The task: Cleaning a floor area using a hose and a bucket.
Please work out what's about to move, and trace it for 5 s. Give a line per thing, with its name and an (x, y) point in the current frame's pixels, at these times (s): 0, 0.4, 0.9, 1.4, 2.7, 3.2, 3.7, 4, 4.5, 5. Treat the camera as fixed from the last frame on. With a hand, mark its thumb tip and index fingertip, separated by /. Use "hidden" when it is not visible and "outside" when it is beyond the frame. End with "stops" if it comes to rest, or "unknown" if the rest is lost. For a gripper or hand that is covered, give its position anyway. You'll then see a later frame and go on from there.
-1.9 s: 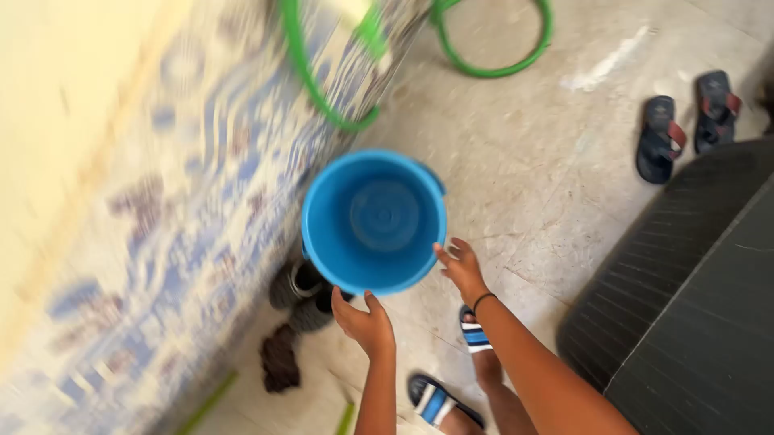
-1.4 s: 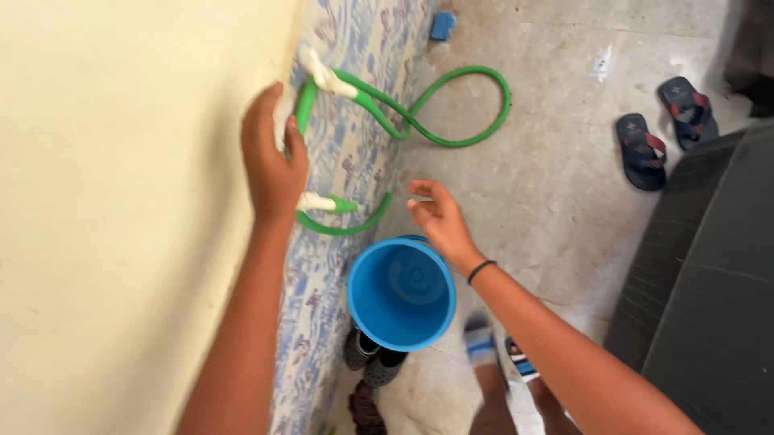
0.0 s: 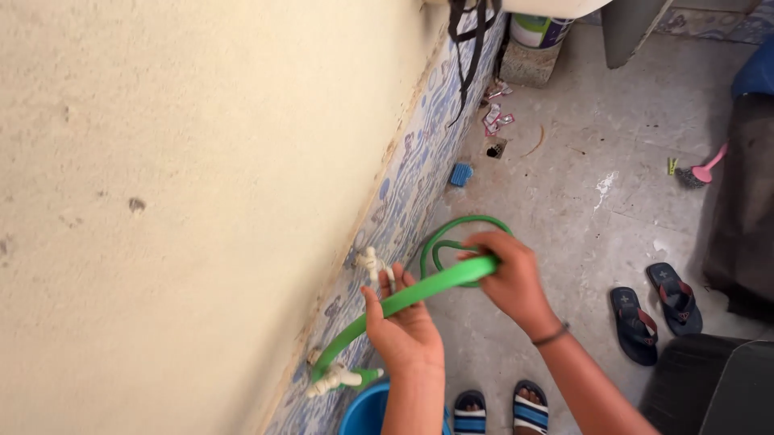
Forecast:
green hose: (445, 275) (486, 271) (487, 263) (502, 238) (505, 226) (502, 222) (500, 216) (496, 222) (499, 223) (508, 227)
white plastic tap: (371, 262) (371, 262) (371, 262) (373, 250) (366, 249) (381, 240) (373, 233) (371, 238) (362, 234) (362, 234)
left hand: (361, 287)/(371, 275) (481, 347)/(498, 336) (502, 371)/(477, 353) (355, 261)/(368, 246) (352, 240)/(359, 243) (387, 234)/(367, 250) (370, 221)/(365, 247) (371, 244)/(360, 224) (399, 271)/(386, 250) unknown
right hand: (464, 260)/(468, 243) (602, 414)/(556, 351) (522, 269)/(491, 269) (564, 270)/(534, 271) (559, 298)/(527, 304) (551, 288)/(518, 299) (526, 303)/(506, 322) (539, 301)/(514, 320) (561, 316)/(535, 319) (584, 304)/(561, 298)

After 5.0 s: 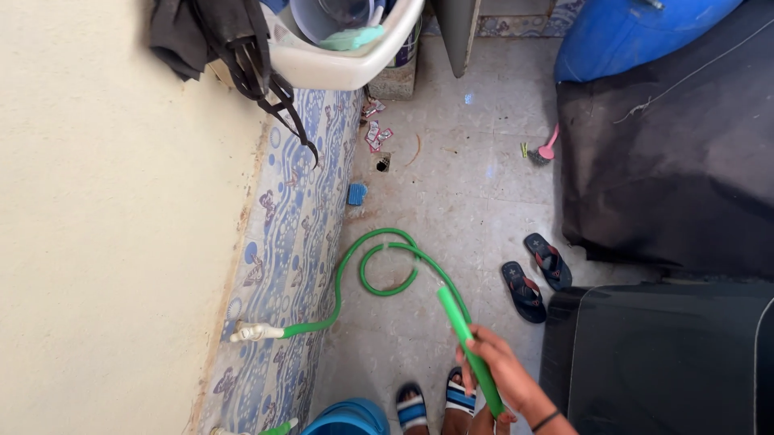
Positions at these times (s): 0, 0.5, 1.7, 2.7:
green hose: (416, 251) (416, 244) (432, 244) (436, 230)
right hand: (472, 336)/(456, 330) (485, 249)/(472, 260) (529, 230)/(521, 241) (562, 241)/(554, 254)

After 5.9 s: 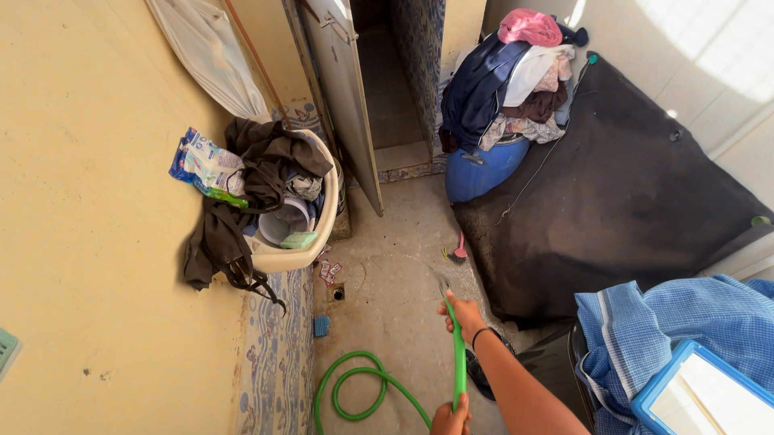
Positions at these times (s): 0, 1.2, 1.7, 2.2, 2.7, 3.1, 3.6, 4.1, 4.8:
left hand: (465, 387)/(468, 414) (475, 376)/(488, 395) (480, 387)/(488, 403) (481, 382)/(489, 397) (482, 382)/(485, 397) (480, 382)/(490, 402) (484, 387)/(486, 407) (486, 387)/(482, 403) (483, 393)/(483, 416)
right hand: (447, 293)/(443, 305) (446, 336)/(444, 348) (456, 338)/(453, 350) (453, 333)/(451, 347) (448, 338)/(448, 352) (453, 332)/(452, 348) (459, 333)/(454, 347) (449, 339)/(448, 355) (440, 356)/(441, 371)

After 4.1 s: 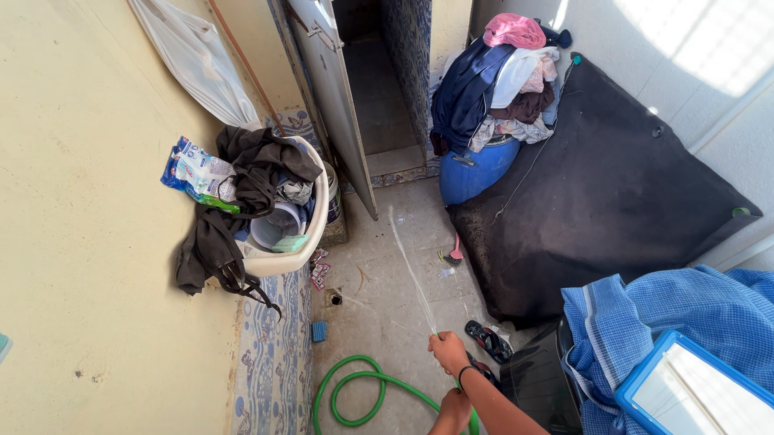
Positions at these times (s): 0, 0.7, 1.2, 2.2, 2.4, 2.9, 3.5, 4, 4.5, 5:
left hand: (471, 382)/(469, 398) (468, 388)/(470, 410) (460, 365)/(458, 376) (466, 362)/(468, 381) (467, 366)/(471, 389) (470, 377)/(471, 397) (475, 388)/(476, 407) (477, 390)/(477, 409) (472, 381)/(470, 401) (476, 381)/(472, 394)
right hand: (432, 335)/(432, 351) (423, 352)/(425, 367) (437, 313)/(433, 324) (446, 315)/(442, 325) (445, 319)/(441, 329) (447, 330)/(443, 339) (449, 344)/(446, 353) (443, 354)/(442, 363) (445, 339)/(443, 350) (449, 331)/(446, 341)

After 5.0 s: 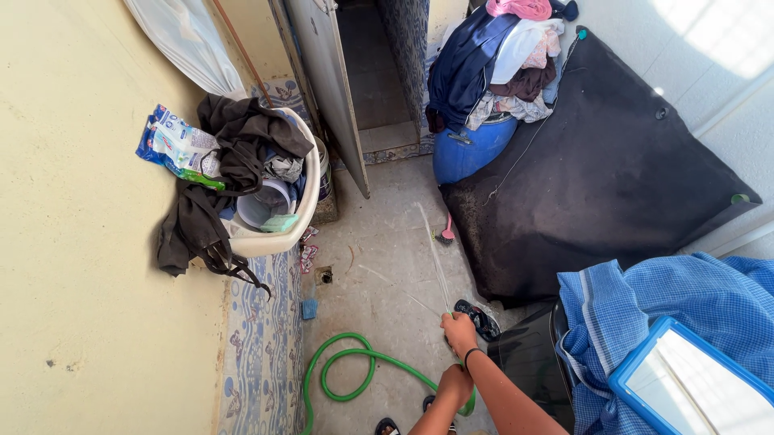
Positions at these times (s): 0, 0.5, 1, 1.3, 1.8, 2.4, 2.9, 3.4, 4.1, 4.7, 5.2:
left hand: (470, 366)/(466, 378) (474, 370)/(467, 378) (471, 369)/(464, 379) (470, 368)/(464, 380) (476, 372)/(467, 382) (478, 379)/(468, 384) (476, 385)/(470, 384) (471, 395)/(470, 391) (465, 402)/(466, 393) (473, 391)/(469, 399) (469, 387)/(467, 392)
right hand: (445, 317)/(442, 326) (439, 318)/(439, 330) (439, 318)/(438, 330) (441, 318)/(440, 329) (444, 323)/(443, 334) (443, 326)/(444, 337) (443, 328)/(443, 338) (442, 334)/(443, 345) (439, 337)/(440, 347) (433, 336)/(435, 347) (429, 335)/(430, 346)

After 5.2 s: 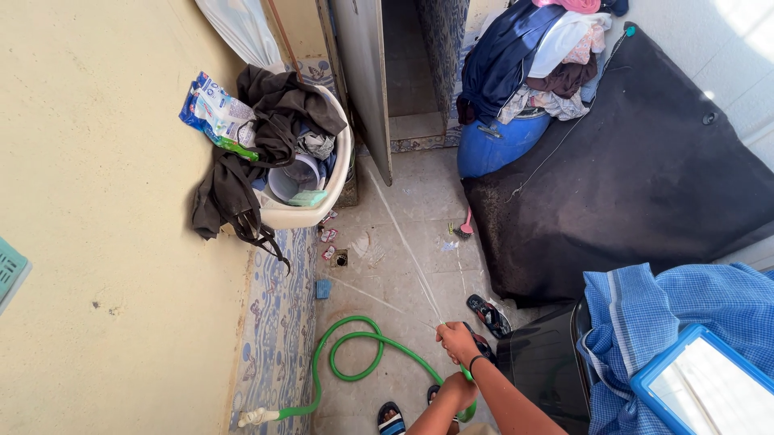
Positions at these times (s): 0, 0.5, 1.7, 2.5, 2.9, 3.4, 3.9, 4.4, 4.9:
right hand: (438, 328)/(439, 339) (440, 333)/(440, 342) (442, 325)/(441, 335) (444, 323)/(442, 333) (445, 324)/(442, 334) (449, 321)/(446, 331) (458, 316)/(454, 326) (460, 321)/(456, 330) (450, 333)/(449, 343)

